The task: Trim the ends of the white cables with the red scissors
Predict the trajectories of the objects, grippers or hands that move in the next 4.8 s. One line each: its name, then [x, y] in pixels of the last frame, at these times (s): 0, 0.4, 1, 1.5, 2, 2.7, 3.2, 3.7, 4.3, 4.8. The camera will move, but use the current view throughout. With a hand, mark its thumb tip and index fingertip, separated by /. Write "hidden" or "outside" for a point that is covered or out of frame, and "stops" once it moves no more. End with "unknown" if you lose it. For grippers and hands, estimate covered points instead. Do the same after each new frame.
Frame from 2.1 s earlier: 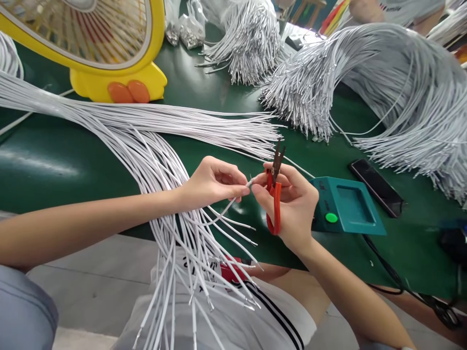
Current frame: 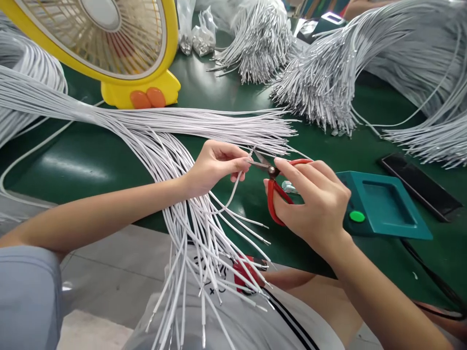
red-handled scissors: [277, 181] [275, 178] [301, 177] [293, 192] [291, 212] [275, 191] [278, 189] [274, 192] [303, 176] [297, 180]
white cable: [235, 190] [232, 188] [231, 187] [233, 181] [235, 169] [223, 168] [225, 168] [225, 157] [238, 169] [242, 179]
left hand: [258, 165]/[252, 168] [261, 165]/[254, 167] [259, 162]/[252, 166] [254, 158]/[251, 165] [254, 153]/[250, 165] [258, 153]/[250, 163] [259, 152]/[261, 151] [241, 121]/[238, 133] [256, 159]/[253, 155] [261, 177]/[262, 179]
right hand: [275, 180]/[270, 162] [273, 177]/[267, 162] [281, 172]/[281, 158] [294, 185]/[261, 190] [299, 211]/[258, 216] [270, 189]/[247, 189] [269, 185]/[246, 187] [263, 187]/[243, 189] [281, 174]/[280, 159] [274, 179]/[276, 161]

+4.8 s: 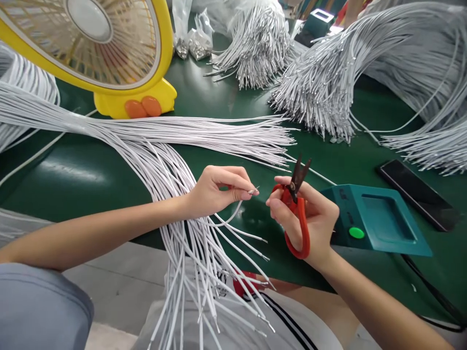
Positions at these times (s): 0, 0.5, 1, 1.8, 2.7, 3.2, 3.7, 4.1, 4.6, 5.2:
red-handled scissors: [295, 201] [289, 205] [282, 207] [331, 199] [321, 198] [340, 203] [320, 196] [309, 194] [309, 197] [311, 204]
white cable: [237, 209] [233, 213] [237, 213] [243, 231] [255, 235] stops
white cable: hidden hidden hidden hidden hidden [253, 183] [247, 198] [241, 212] [242, 219] [241, 220]
left hand: [258, 197]/[260, 198] [260, 206]/[251, 201] [258, 193]/[252, 199] [261, 227]/[258, 226] [219, 153]/[218, 158] [234, 181]/[231, 185] [296, 279]/[291, 270] [265, 194]/[266, 189] [265, 208]/[262, 205] [267, 212]/[260, 210]
right hand: [271, 199]/[273, 179] [267, 201]/[268, 182] [261, 204]/[263, 185] [309, 188]/[310, 173] [305, 190]/[302, 174] [325, 191]/[323, 176] [300, 188]/[302, 174] [277, 197]/[298, 174] [275, 197]/[295, 175] [274, 202]/[300, 182]

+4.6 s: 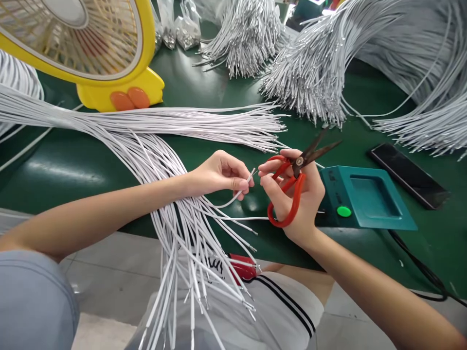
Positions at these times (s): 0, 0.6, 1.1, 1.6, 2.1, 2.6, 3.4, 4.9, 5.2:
red-handled scissors: [294, 175] [295, 180] [286, 181] [286, 179] [285, 182] [280, 182] [283, 183] [294, 180] [288, 184]
left hand: [252, 188]/[251, 188] [254, 192]/[249, 192] [253, 184]/[252, 186] [254, 189]/[250, 187] [257, 199]/[249, 192] [254, 202]/[249, 197] [257, 195]/[251, 198] [253, 187]/[253, 191] [257, 197]/[252, 198]
right hand: [263, 178]/[281, 154] [261, 183]/[284, 159] [257, 181]/[274, 158] [261, 179]/[276, 159] [254, 183]/[272, 163] [249, 189]/[266, 166] [254, 186]/[269, 165] [264, 181]/[281, 161] [257, 183]/[274, 164]

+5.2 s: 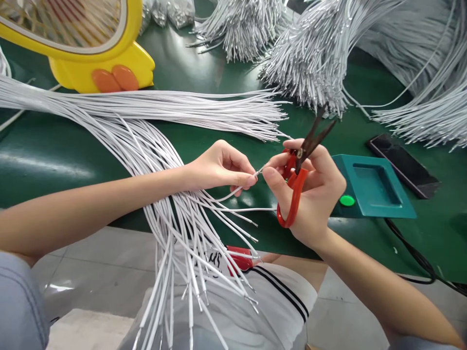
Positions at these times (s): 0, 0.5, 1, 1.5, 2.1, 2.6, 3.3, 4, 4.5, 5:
red-handled scissors: [298, 169] [295, 159] [276, 159] [274, 157] [274, 157] [274, 158] [273, 162] [293, 158] [291, 157] [289, 163]
white cable: [233, 193] [226, 176] [217, 168] [214, 167] [214, 168] [210, 169] [208, 171] [219, 173] [225, 182] [223, 183]
left hand: [261, 185]/[255, 187] [251, 149]/[252, 154] [244, 135]/[244, 144] [242, 136]/[243, 142] [243, 138]/[245, 144] [242, 140]/[247, 143] [243, 138]/[247, 144] [251, 150]/[253, 158] [259, 172]/[256, 174] [258, 169]/[256, 171]
right hand: [261, 169]/[282, 147] [269, 164]/[291, 135] [271, 159]/[270, 141] [268, 159]/[267, 141] [269, 157]/[267, 140] [272, 158]/[266, 142] [272, 161]/[270, 148] [268, 158]/[280, 134] [264, 160]/[273, 139] [262, 163]/[270, 143]

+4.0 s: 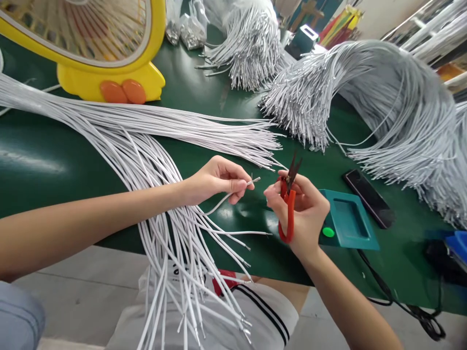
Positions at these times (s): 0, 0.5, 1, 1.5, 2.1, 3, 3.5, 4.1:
red-handled scissors: [287, 195] [287, 196] [284, 201] [277, 190] [268, 190] [267, 191] [265, 197] [281, 194]
white cable: [221, 202] [226, 211] [224, 211] [223, 197] stops
left hand: [253, 186]/[253, 191] [258, 206]/[255, 205] [258, 203]/[254, 202] [252, 171]/[249, 182] [252, 171]/[249, 182] [253, 171]/[249, 183] stops
right hand: [266, 191]/[277, 172] [263, 195]/[272, 178] [261, 197]/[269, 181] [269, 192]/[273, 174] [264, 189]/[263, 173] [264, 190]/[262, 177] [256, 196]/[263, 189] [266, 189]/[274, 178]

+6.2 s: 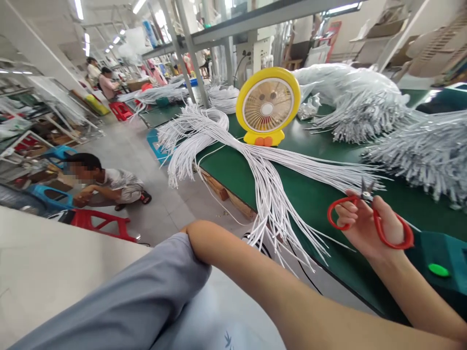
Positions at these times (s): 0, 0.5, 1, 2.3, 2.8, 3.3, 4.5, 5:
red-handled scissors: [369, 210] [360, 201] [365, 209] [420, 227] [377, 216] [368, 212] [411, 218] [411, 218]
white cable: hidden hidden hidden [343, 205] [312, 202] [315, 210] hidden hidden
right hand: [367, 191]/[338, 195] [369, 192]/[342, 193] [371, 194]/[349, 193] [434, 223]/[417, 205] [358, 207]/[368, 201] [341, 206]/[357, 198] [384, 209]/[404, 198] [384, 211]/[404, 198]

